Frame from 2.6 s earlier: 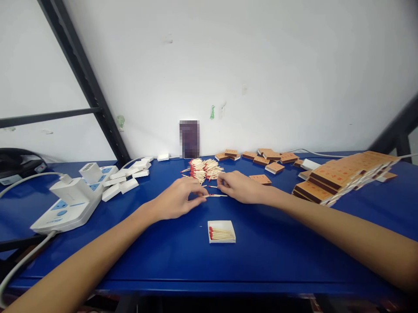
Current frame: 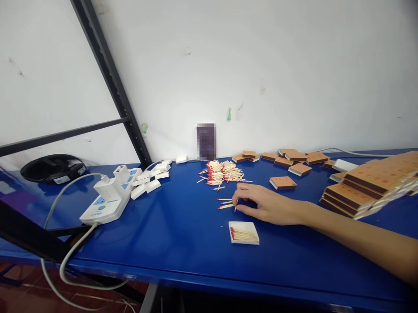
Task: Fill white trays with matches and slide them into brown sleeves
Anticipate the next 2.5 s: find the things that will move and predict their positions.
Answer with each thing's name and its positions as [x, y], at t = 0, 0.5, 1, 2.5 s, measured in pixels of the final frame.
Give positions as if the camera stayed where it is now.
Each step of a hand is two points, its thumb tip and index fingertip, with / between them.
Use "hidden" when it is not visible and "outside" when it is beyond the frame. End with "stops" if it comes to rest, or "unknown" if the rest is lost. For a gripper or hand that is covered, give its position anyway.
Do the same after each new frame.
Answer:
right hand: [236, 207]/[236, 210] [227, 191]/[230, 196] unknown

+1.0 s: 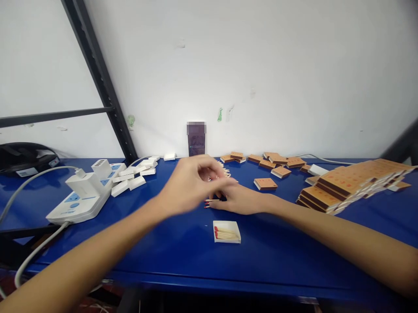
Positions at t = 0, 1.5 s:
left hand: [238, 186]/[224, 192] [198, 183]/[199, 185]

